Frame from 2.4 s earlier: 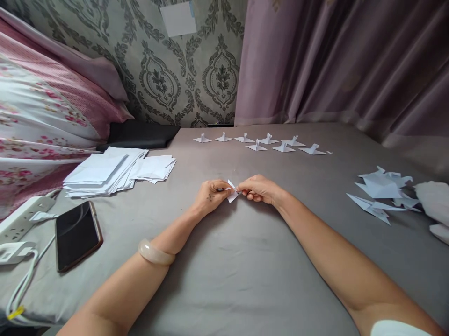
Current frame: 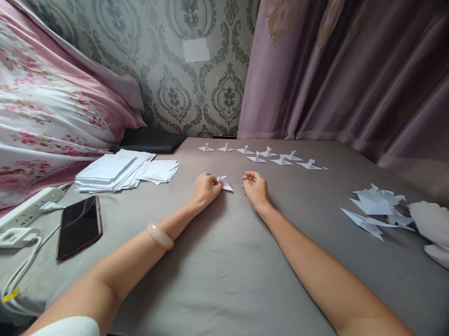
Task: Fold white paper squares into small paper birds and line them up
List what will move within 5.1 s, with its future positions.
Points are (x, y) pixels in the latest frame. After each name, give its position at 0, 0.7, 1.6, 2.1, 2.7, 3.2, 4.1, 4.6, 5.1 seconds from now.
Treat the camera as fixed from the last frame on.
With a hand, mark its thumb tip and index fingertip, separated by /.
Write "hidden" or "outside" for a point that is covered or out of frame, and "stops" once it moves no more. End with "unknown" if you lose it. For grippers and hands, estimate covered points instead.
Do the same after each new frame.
small white paper bird: (224, 184) (235, 157) stops
small stack of white paper squares: (159, 171) (159, 171) (159, 171) (159, 171) (159, 171) (160, 167) (158, 169) (127, 140) (106, 156)
left hand: (219, 182)/(218, 186) (234, 156)/(231, 158) (200, 153)/(200, 155) unknown

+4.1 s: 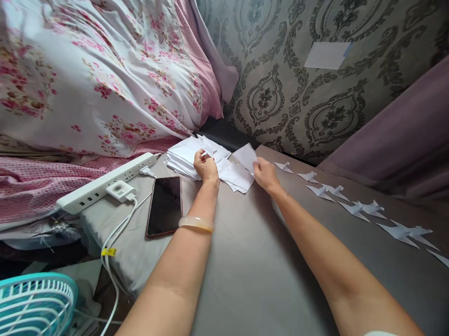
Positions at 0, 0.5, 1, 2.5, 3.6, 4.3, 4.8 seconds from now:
small stack of white paper squares: (236, 175) (227, 136) (202, 145) (198, 145) (210, 141) (241, 182) (243, 184)
left hand: (208, 157)/(208, 150) (228, 141)/(232, 143) (199, 147)/(198, 146) (200, 150)/(197, 147) (215, 144)/(210, 143) (231, 197)/(234, 184) unknown
right hand: (255, 165)/(251, 164) (234, 161)/(222, 157) (242, 178)/(243, 182) (239, 195)/(240, 187) (259, 170)/(251, 163) (306, 251)/(291, 243) (317, 268)/(304, 258)

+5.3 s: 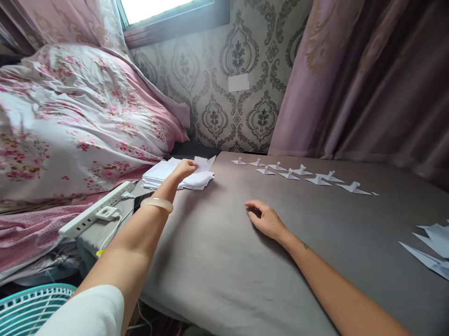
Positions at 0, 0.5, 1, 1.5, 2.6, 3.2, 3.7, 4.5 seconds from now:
creased white paper square: (203, 164) (267, 214) (276, 227) (277, 228) (277, 218) (276, 220) (279, 221) (283, 220)
left hand: (205, 169)/(202, 171) (268, 214)/(262, 214) (266, 225)/(275, 231) (266, 227)/(281, 228) (271, 224)/(272, 230) (265, 215)/(257, 222) (265, 220)/(272, 223) (279, 224)/(279, 224)
right hand: (251, 214)/(244, 207) (278, 208)/(282, 198) (287, 227)/(286, 230) (290, 226)/(278, 216) (287, 234)/(281, 231) (289, 227)/(295, 235) (295, 229)/(287, 224) (289, 223)/(285, 226)

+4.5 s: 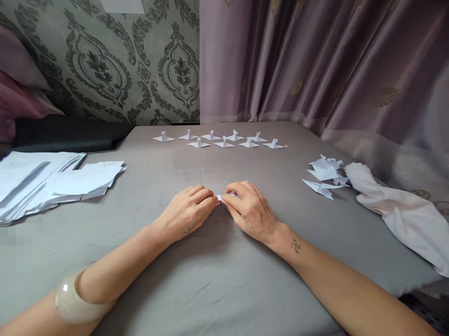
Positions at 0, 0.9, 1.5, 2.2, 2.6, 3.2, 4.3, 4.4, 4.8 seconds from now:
creased white paper square: (220, 198) (214, 197) (215, 191) (214, 193) (214, 193) (211, 191) stops
left hand: (216, 205)/(217, 203) (201, 203)/(211, 200) (207, 193)/(203, 200) (202, 205)/(215, 195) (212, 204)/(207, 202) (205, 197)/(205, 200) (204, 195)/(201, 196) (201, 194)/(205, 196) (198, 212)/(203, 212)
right hand: (226, 200)/(223, 203) (226, 206)/(213, 203) (221, 194)/(225, 203) (227, 199)/(210, 191) (227, 196)/(214, 192) (221, 196)/(217, 197) (219, 192)/(226, 195) (219, 192)/(222, 192) (222, 200)/(211, 199)

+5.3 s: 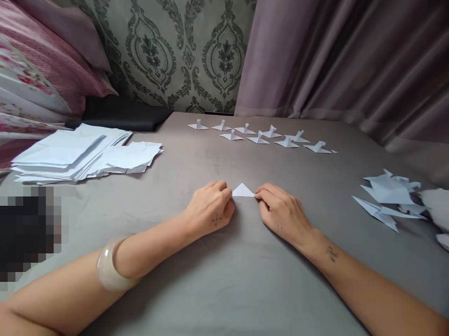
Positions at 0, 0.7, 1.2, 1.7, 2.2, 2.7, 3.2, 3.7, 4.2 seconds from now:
left hand: (227, 201)/(228, 204) (235, 189)/(240, 193) (241, 190)/(239, 186) (244, 193)/(243, 188) (238, 180)/(235, 181) (240, 181)/(237, 180) (243, 182)/(238, 181) (256, 200)/(238, 174) (233, 182)/(226, 171)
right hand: (267, 198)/(256, 201) (256, 193)/(253, 185) (248, 204)/(246, 191) (257, 189)/(248, 191) (246, 200)/(243, 188) (251, 195)/(242, 195) (251, 196)/(243, 194) (254, 201)/(253, 208) (252, 197)/(256, 207)

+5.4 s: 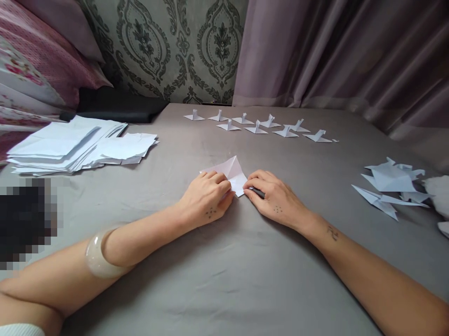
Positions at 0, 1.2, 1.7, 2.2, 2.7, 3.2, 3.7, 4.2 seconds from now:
creased white paper square: (230, 175) (229, 174) (228, 178) (232, 175) (240, 179) (235, 172) stops
left hand: (234, 193)/(227, 196) (232, 198)/(228, 198) (213, 202)/(227, 204) (225, 194)/(231, 197) (244, 190)/(247, 168) (234, 195)/(239, 194) (234, 196)/(244, 194) (229, 176)/(239, 154)
right hand: (250, 191)/(245, 193) (246, 190)/(238, 193) (248, 195)/(235, 194) (251, 194)/(238, 195) (257, 193)/(246, 182) (251, 187)/(244, 182) (251, 186)/(247, 173) (246, 186)/(240, 175)

